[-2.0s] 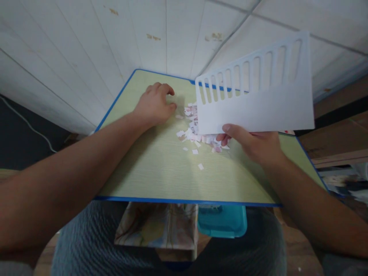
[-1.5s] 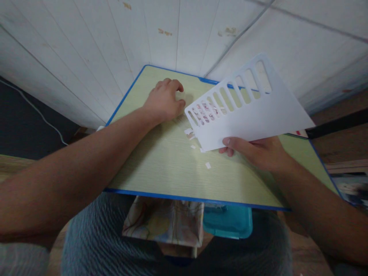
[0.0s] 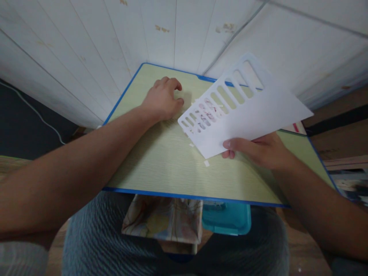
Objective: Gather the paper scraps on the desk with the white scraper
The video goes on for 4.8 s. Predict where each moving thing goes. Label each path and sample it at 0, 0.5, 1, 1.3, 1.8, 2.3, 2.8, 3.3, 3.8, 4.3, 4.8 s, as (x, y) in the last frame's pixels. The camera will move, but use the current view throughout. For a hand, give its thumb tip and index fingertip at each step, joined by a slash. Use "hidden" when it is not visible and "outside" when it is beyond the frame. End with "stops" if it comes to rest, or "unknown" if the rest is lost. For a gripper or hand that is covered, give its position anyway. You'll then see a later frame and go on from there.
white slotted plastic scraper: (241, 110) (222, 144) (219, 151) (218, 150) (281, 84) (251, 99) (228, 110) (228, 111) (235, 115) (239, 141) (231, 148)
small white paper scrap: (206, 163) (224, 193) (229, 204) hidden hidden hidden hidden hidden hidden hidden hidden
left hand: (183, 101)/(182, 92) (180, 101)/(181, 91) (180, 100)/(182, 91) (178, 98)/(179, 90) (173, 98)/(174, 88) (175, 98)/(174, 91) (177, 100)/(176, 92) (177, 100)/(176, 93) (179, 101)/(179, 93) (173, 113)/(173, 102) (166, 125)/(168, 115)
right hand: (216, 147)/(229, 154) (226, 177)/(236, 177) (230, 179)/(239, 184) (228, 179)/(237, 183) (234, 112)/(238, 130) unknown

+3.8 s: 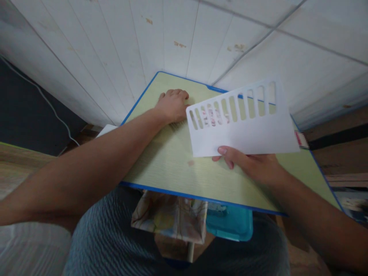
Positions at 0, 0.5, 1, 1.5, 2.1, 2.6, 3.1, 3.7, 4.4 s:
white slotted plastic scraper: (243, 124) (245, 148) (238, 153) (231, 153) (226, 158) (229, 162) (293, 161) (293, 153) (286, 119)
left hand: (188, 107)/(189, 101) (183, 118)/(183, 108) (177, 129)/(178, 120) (179, 127)/(179, 120) (178, 126)/(177, 118) (178, 127)/(177, 118) (179, 123)/(178, 113) (184, 110)/(186, 104) (186, 112)/(188, 108)
right hand: (215, 149)/(220, 163) (218, 158)/(212, 170) (212, 168)/(212, 176) (210, 172)/(210, 170) (206, 178)/(207, 179) (206, 183)/(209, 189) (255, 159)/(250, 165) (260, 155)/(257, 162) (265, 136)/(269, 150)

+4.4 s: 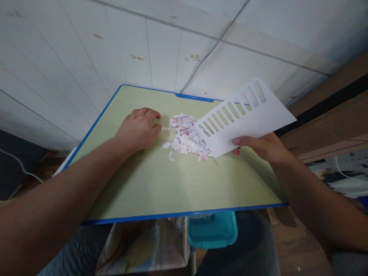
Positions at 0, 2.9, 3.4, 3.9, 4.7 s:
white slotted plastic scraper: (244, 120) (192, 157) (204, 144) (224, 118) (222, 121)
right hand: (230, 139)/(238, 150) (183, 199)/(189, 206) (185, 179)/(199, 191) (198, 143)/(207, 155) (211, 147)/(222, 151)

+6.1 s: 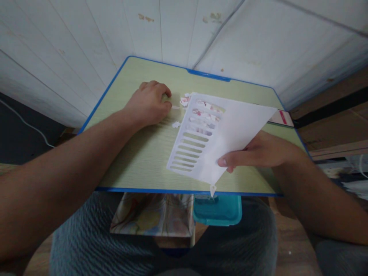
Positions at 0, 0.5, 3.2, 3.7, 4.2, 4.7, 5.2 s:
white slotted plastic scraper: (216, 138) (220, 127) (212, 119) (204, 133) (245, 89) (254, 89) (243, 99)
pile of paper scraps: (200, 115) (200, 115) (200, 115) (200, 115) (200, 115) (200, 115) (193, 118)
right hand: (217, 166)/(228, 168) (221, 160)/(229, 158) (193, 158)/(204, 162) (194, 171)/(205, 184) (212, 128)/(221, 136) (222, 121)/(234, 131) (218, 128)/(232, 137)

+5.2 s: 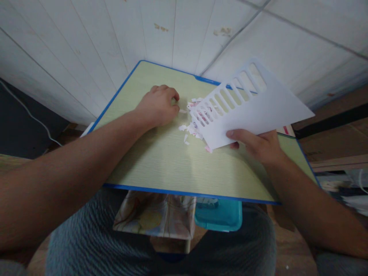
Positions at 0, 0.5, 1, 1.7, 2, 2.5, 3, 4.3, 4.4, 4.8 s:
white slotted plastic scraper: (249, 107) (256, 103) (246, 107) (241, 110) (225, 125) (247, 108) (242, 112) (254, 104) (251, 105) (254, 103)
right hand: (223, 133)/(236, 143) (223, 129)/(238, 141) (213, 130)/(226, 142) (212, 139)/(224, 151) (205, 157)/(215, 170) (218, 140)/(226, 151) (218, 142)/(231, 150) (223, 134)/(238, 141) (223, 134)/(237, 141) (226, 130)/(240, 140)

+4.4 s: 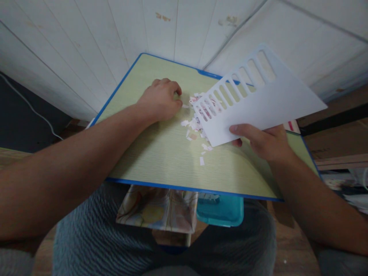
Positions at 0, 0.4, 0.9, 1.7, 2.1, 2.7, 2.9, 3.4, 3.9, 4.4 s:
white slotted plastic scraper: (257, 99) (260, 97) (250, 103) (253, 100) (266, 87) (254, 100) (253, 101) (254, 101) (253, 101) (258, 100)
right hand: (226, 129)/(240, 137) (229, 125)/(244, 135) (223, 134)/(235, 139) (222, 133)/(234, 142) (223, 118)/(231, 134) (221, 130)/(233, 142) (220, 129)/(234, 141) (217, 130)/(235, 142) (220, 131)/(234, 144) (224, 128)/(238, 141)

